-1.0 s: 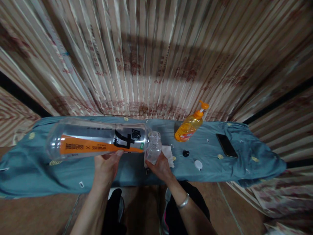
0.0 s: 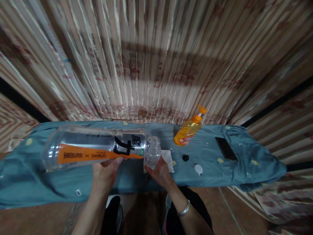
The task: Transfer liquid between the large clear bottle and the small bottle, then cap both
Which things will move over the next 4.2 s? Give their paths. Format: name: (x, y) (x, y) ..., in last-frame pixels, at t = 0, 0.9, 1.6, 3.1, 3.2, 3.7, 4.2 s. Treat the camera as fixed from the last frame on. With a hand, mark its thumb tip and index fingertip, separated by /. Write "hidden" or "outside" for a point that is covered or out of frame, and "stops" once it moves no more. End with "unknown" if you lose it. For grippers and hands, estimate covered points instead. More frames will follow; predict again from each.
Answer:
left hand: (125, 155)/(114, 141) (124, 154)/(116, 143) (124, 156)/(115, 144) (124, 156)/(112, 152) (124, 157)/(112, 152) (123, 156)/(111, 145) (121, 157)/(110, 151)

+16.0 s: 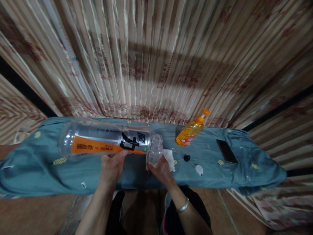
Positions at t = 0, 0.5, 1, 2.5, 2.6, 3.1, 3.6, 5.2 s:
right hand: (149, 162)/(153, 150) (149, 162)/(153, 151) (149, 162)/(153, 150) (149, 163)/(154, 147) (149, 162)/(154, 147) (149, 163)/(154, 147) (148, 163)/(154, 148) (148, 162)/(159, 144)

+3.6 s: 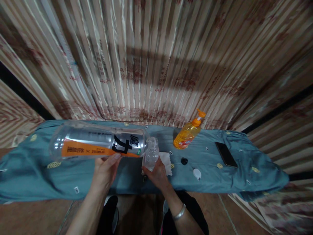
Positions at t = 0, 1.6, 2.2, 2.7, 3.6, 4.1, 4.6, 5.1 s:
large clear bottle with orange and silver label: (99, 140) (99, 141) (98, 142) (96, 143) (95, 143) (101, 143) (95, 142) (92, 143)
left hand: (121, 151)/(115, 141) (122, 150)/(115, 138) (123, 150)/(116, 135) (122, 152)/(116, 137) (122, 152)/(116, 137) (123, 151)/(117, 140) (119, 148)/(109, 138) (120, 153)/(110, 140)
right hand: (144, 167)/(151, 151) (145, 165)/(156, 147) (145, 165)/(152, 148) stops

